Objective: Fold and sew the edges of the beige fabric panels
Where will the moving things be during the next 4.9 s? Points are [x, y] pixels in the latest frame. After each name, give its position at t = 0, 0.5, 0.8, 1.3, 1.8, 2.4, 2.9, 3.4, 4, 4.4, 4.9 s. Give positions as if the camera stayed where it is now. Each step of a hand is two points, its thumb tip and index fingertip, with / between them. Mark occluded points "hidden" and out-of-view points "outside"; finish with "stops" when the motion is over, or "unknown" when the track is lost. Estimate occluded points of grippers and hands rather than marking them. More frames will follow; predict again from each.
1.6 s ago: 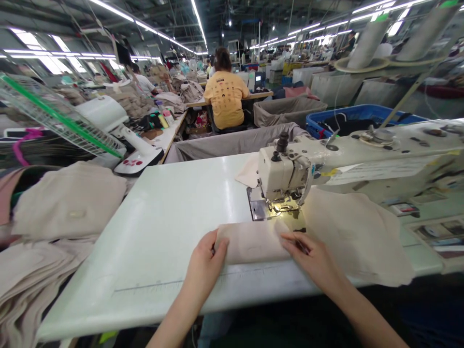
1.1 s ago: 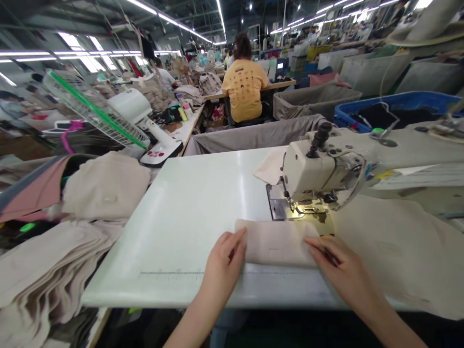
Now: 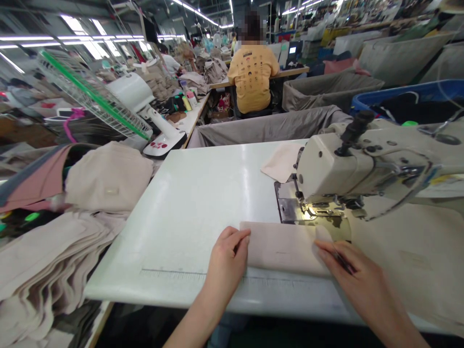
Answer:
folded beige fabric panel: [284, 247] [282, 245] [283, 244] [280, 242] [281, 242] [280, 220] [285, 205] [285, 204] [286, 193] [284, 182] [284, 179]
small dark thread snips: [344, 261] [345, 259] [345, 256] [343, 252] [341, 249] [323, 248] [310, 245] [309, 244] [309, 243] [307, 231] [311, 235]
left hand: [245, 237]/[253, 235] [247, 234]/[253, 234] [248, 233]/[251, 233] [248, 232]/[251, 232] [248, 233]/[251, 233] [260, 205]/[258, 205] [289, 192]/[295, 184] [288, 192]/[294, 182] [300, 235]/[304, 234] [300, 220]/[303, 222] [295, 216]/[305, 211]
right hand: [320, 250]/[316, 251] [325, 247]/[318, 240] [327, 244]/[320, 245] [327, 241]/[319, 246] [326, 239]/[318, 244] [329, 250]/[313, 240] [312, 246]/[304, 237] [313, 245]/[304, 237] [317, 246]/[302, 231] [314, 232]/[299, 219] [319, 240]/[303, 222]

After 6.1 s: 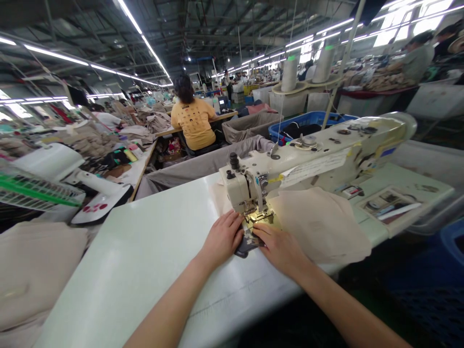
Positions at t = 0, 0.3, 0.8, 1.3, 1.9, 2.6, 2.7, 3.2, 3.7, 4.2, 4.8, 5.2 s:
folded beige fabric panel: [224, 201] [206, 248] [224, 259] [223, 257] [222, 254] [215, 227] [215, 226] [215, 226] [220, 274] [235, 250] [223, 252] [221, 247]
small dark thread snips: [257, 242] [259, 241] [260, 248] [260, 251] [268, 259] [259, 242] [259, 243] [260, 245] [268, 239] [276, 253] [268, 258] [264, 250]
left hand: [242, 231]/[246, 219] [240, 233]/[245, 233] [244, 239]/[253, 229] [244, 237]/[252, 229] [256, 262]/[262, 250] [242, 228]/[249, 224] [242, 228]/[249, 223] [240, 228]/[248, 221] [231, 244]/[242, 236] [212, 241]/[205, 243] [255, 247]/[257, 233] [249, 240]/[252, 229]
right hand: [263, 242]/[251, 234] [264, 242]/[253, 236] [261, 250]/[254, 243] [262, 250]/[253, 243] [272, 259]/[256, 245] [261, 242]/[250, 237] [262, 244]/[250, 236] [263, 245]/[251, 235] [269, 236]/[259, 230] [277, 253]/[261, 255] [283, 259]/[259, 251] [277, 251]/[255, 243]

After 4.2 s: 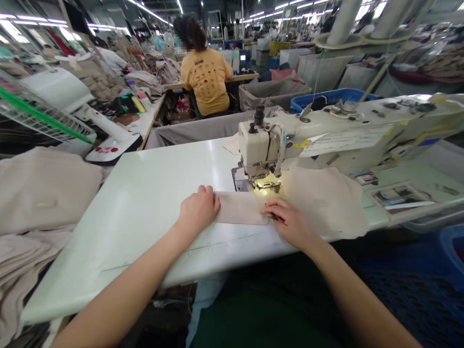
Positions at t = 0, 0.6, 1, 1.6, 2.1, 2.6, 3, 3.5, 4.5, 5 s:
folded beige fabric panel: [236, 208] [225, 208] [223, 203] [224, 202] [225, 191] [222, 181] [222, 181] [222, 181] [252, 227] [250, 207]
small dark thread snips: [275, 217] [265, 220] [263, 213] [262, 213] [260, 209] [261, 206] [261, 208] [261, 208] [264, 220] [262, 200]
left hand: [215, 197]/[209, 197] [255, 208]/[259, 198] [251, 202]/[255, 193] [251, 204]/[257, 196] [252, 205]/[253, 206] [249, 194]/[254, 191] [248, 194]/[253, 190] [246, 193]/[252, 188] [251, 214]/[257, 206] [247, 196]/[252, 191]
right hand: [275, 217]/[260, 216] [279, 223]/[258, 213] [275, 216]/[255, 206] [272, 212]/[255, 207] [269, 208]/[254, 202] [269, 206]/[253, 198] [270, 209]/[253, 199] [270, 210]/[253, 199] [271, 219]/[257, 214] [267, 202]/[255, 199]

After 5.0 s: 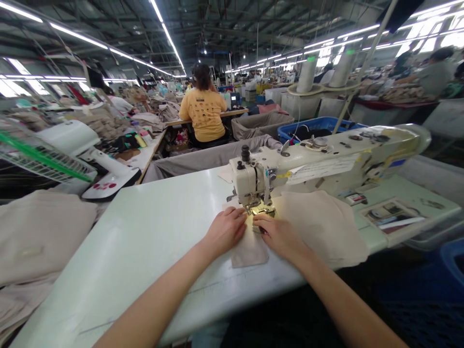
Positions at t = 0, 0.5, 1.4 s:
small dark thread snips: [260, 229] [272, 239] [271, 238]
right hand: [265, 230]/[253, 228] [274, 240]/[267, 236] [275, 240]/[266, 235]

